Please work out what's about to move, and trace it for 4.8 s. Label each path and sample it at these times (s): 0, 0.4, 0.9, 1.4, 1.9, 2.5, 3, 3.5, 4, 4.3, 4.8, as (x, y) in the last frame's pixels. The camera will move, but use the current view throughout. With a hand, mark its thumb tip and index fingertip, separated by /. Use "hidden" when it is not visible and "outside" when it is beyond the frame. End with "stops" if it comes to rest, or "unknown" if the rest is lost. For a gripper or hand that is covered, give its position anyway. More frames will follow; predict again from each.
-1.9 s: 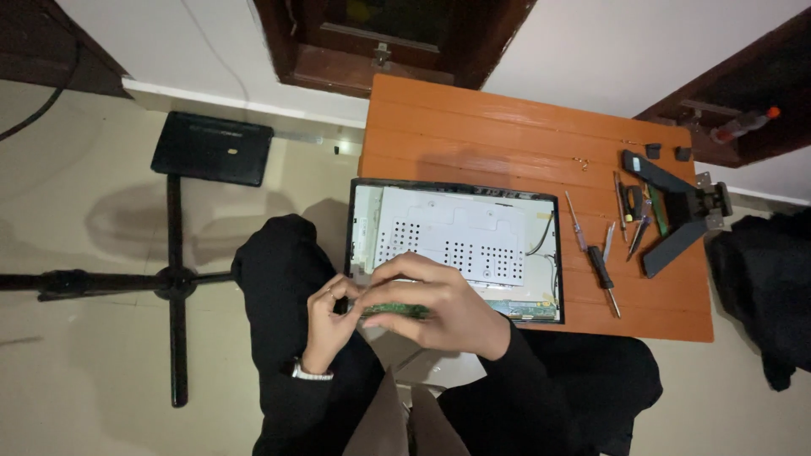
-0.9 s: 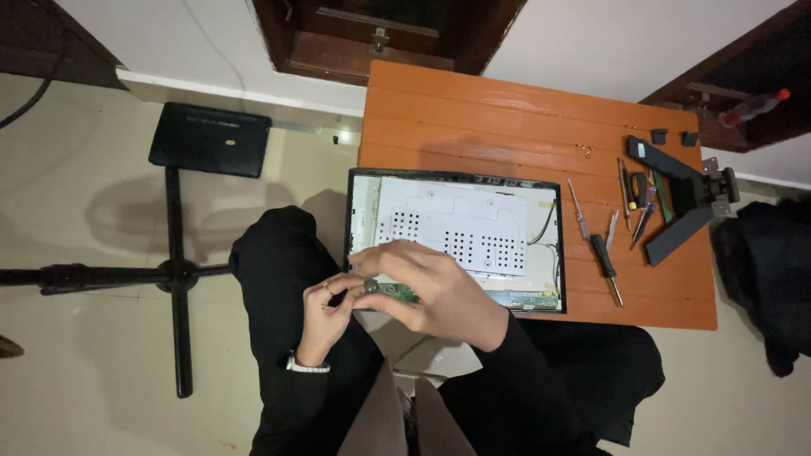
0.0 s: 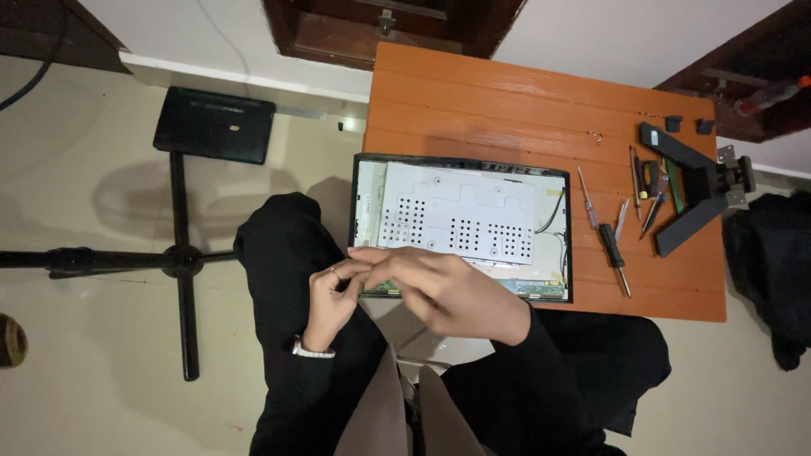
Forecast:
green-handled screwdriver: (383, 272) (384, 269) hidden hidden hidden (383, 249) hidden hidden hidden (372, 263) (375, 259)
right hand: (398, 284)/(364, 292) (381, 281)/(369, 271) (370, 286)/(379, 284) (389, 277)/(373, 293) (380, 271)/(379, 278) (370, 275)/(380, 269) (374, 260)/(361, 267) (363, 282)/(363, 265) (384, 250)/(358, 257) (381, 256)/(351, 255) (382, 257)/(354, 251)

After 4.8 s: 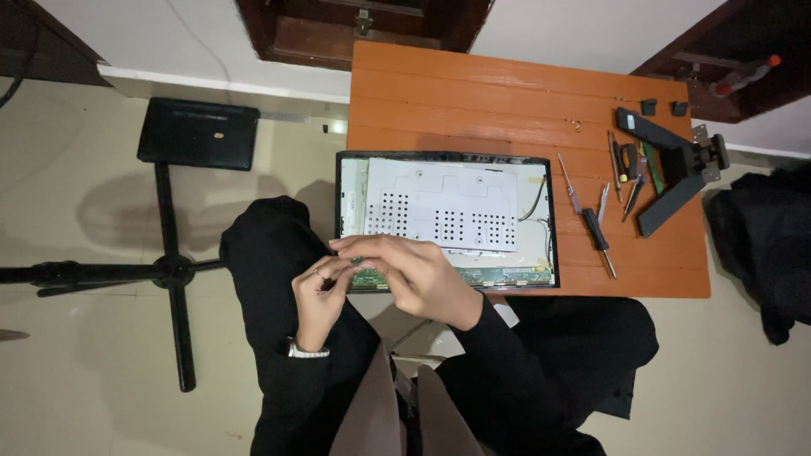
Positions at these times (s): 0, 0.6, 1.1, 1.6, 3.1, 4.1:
green-handled screwdriver: (356, 262) (356, 252) (369, 250) (461, 229) (729, 333) (694, 322)
left hand: (358, 265)/(357, 266) (353, 264)/(357, 268) (358, 264)/(362, 261) (317, 255)/(326, 239) (327, 248)/(329, 237) (325, 245)/(329, 234)
right hand: (363, 259)/(334, 255) (354, 278)/(349, 230) (364, 260)/(365, 253) (461, 236)/(468, 224) (739, 337)/(742, 345) (692, 328)/(709, 329)

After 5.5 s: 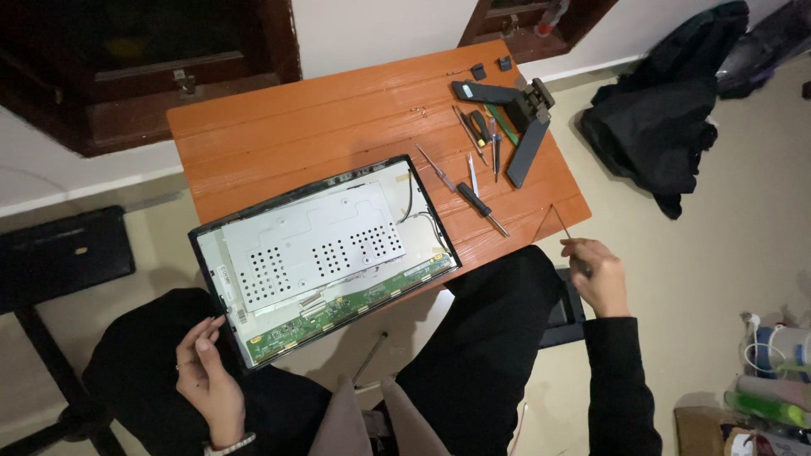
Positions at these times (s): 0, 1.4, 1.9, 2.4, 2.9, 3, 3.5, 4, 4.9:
green-handled screwdriver: (572, 246) (617, 230) (579, 246) (561, 251) (562, 255) (561, 256) (564, 259) (593, 242) (461, 358)
left hand: (202, 339)/(206, 322) (205, 337)/(211, 319) (201, 339)/(209, 322) (202, 337)/(210, 320) (204, 334)/(210, 318) (203, 333)/(209, 317) (198, 337)/(208, 321) (195, 340)/(201, 323) (417, 307)/(447, 306)
right hand: (578, 261)/(564, 259) (626, 225)/(623, 229) (585, 270)/(578, 250) (573, 290)/(554, 271) (564, 284)/(555, 270) (565, 285)/(555, 271) (575, 289)/(557, 273) (599, 261)/(594, 260) (455, 345)/(445, 351)

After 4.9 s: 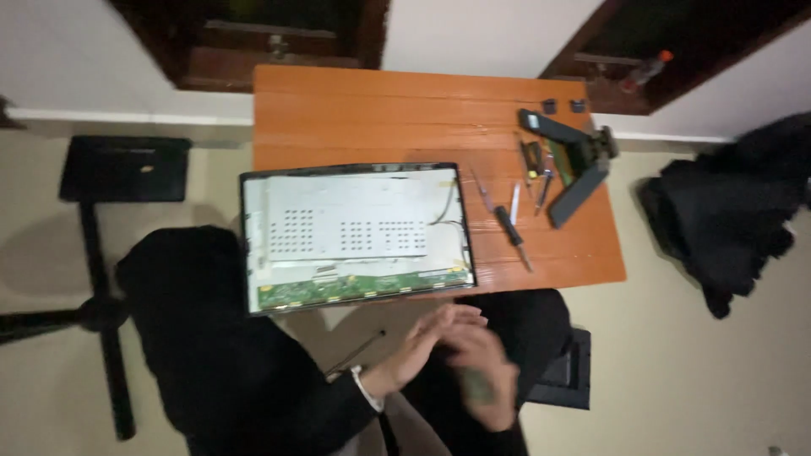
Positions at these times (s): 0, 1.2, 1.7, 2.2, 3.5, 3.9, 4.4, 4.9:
green-handled screwdriver: (471, 374) (149, 273) (147, 267) (138, 278) (497, 277) (482, 276) (484, 282) (502, 279)
long green circuit board strip: (362, 285) (362, 285) (362, 285) (362, 285) (362, 285) (362, 285) (374, 295) (379, 306)
left hand: (444, 310)/(472, 319) (122, 261)/(167, 246) (121, 254)/(167, 240) (112, 264)/(160, 249) (260, 272)/(256, 273) (295, 322)/(282, 292) (295, 323)/(282, 297) (297, 333)/(282, 324)

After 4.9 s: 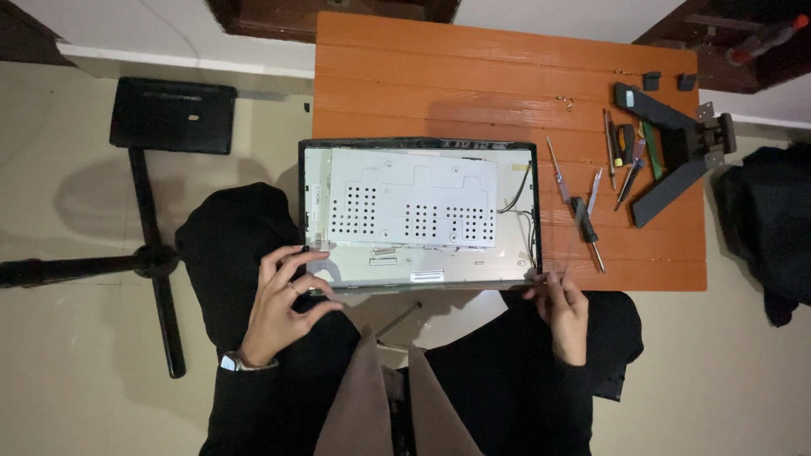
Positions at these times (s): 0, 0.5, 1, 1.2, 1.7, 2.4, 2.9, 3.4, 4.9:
green-handled screwdriver: (561, 276) (551, 264) (544, 269) (550, 267) (568, 258) (508, 246) (514, 252) (549, 243) (558, 178)
perforated metal housing with circuit boards: (413, 199) (413, 199) (413, 199) (413, 199) (413, 199) (402, 197) (409, 190) (425, 194) (422, 140)
long green circuit board strip: (426, 288) (422, 295) (420, 291) (421, 293) (423, 269) (405, 255) stops
left hand: (341, 306)/(326, 296) (342, 300)/(333, 264) (345, 299)/(332, 252) (345, 296)/(316, 238) (324, 274)/(302, 231) (340, 245)/(304, 206) (346, 241)/(297, 197) (355, 245)/(297, 188) (346, 137)/(336, 111)
right hand: (553, 273)/(535, 281) (530, 276)/(533, 287) (525, 279)/(541, 290) (529, 280)/(546, 293) (548, 271)/(555, 288) (501, 262)/(493, 261) (510, 263)/(500, 261) (542, 256)/(533, 252) (548, 191)/(537, 192)

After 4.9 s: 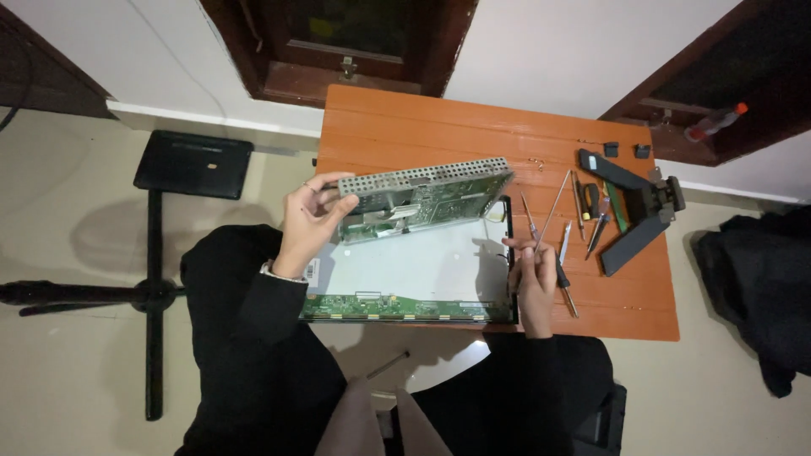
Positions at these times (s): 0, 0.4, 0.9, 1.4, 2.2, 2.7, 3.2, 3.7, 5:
green-handled screwdriver: (539, 238) (529, 233) (546, 235) (549, 236) (541, 231) (509, 234) (483, 299) (411, 311) (413, 320)
perforated metal housing with circuit boards: (421, 200) (396, 226) (395, 240) stops
left hand: (358, 195)/(352, 174) (329, 176)/(324, 176) (328, 190)/(328, 206) (309, 176)/(325, 189) (196, 188)/(201, 182) (194, 185)/(202, 180) (194, 184)/(204, 179) (196, 185)/(204, 179) (201, 186)/(210, 180)
right hand: (531, 249)/(521, 249) (490, 262)/(524, 257) (521, 252)/(537, 254) (527, 253)/(539, 254) (526, 247)/(531, 256) (516, 251)/(520, 250) (495, 300)/(489, 290) (423, 322)/(412, 305) (426, 337)/(415, 326)

